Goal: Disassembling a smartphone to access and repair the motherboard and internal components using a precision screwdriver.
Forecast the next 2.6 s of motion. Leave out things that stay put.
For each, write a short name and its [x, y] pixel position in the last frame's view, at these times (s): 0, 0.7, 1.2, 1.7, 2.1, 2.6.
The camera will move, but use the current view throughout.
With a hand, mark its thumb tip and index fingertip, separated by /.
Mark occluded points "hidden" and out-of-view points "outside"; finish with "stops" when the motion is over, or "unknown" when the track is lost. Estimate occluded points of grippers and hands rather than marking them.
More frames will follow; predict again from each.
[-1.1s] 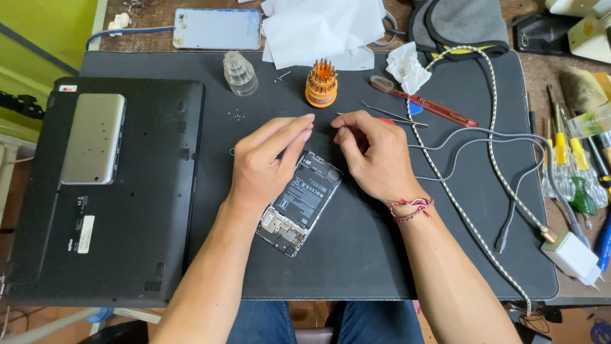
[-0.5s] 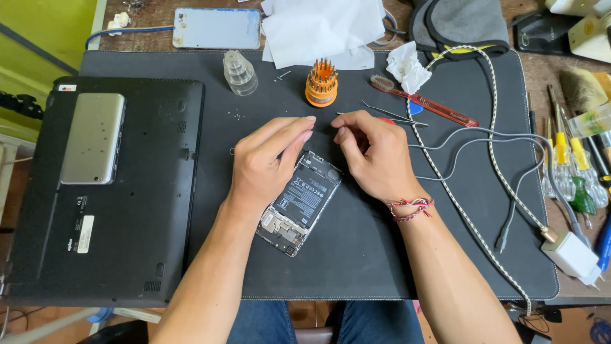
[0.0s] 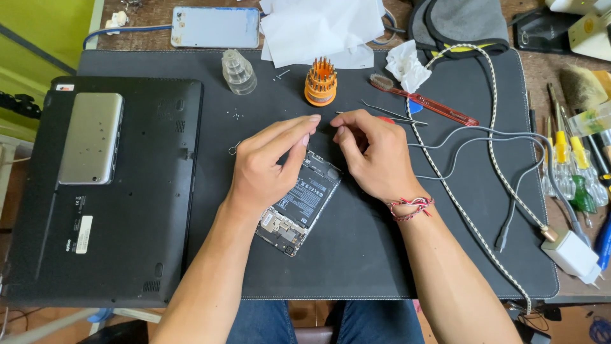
left hand: [304, 131]/[321, 123] [305, 132]/[321, 123] [306, 130]/[315, 119] [308, 132]/[316, 122] [308, 129]/[311, 119] [308, 131]/[308, 126]

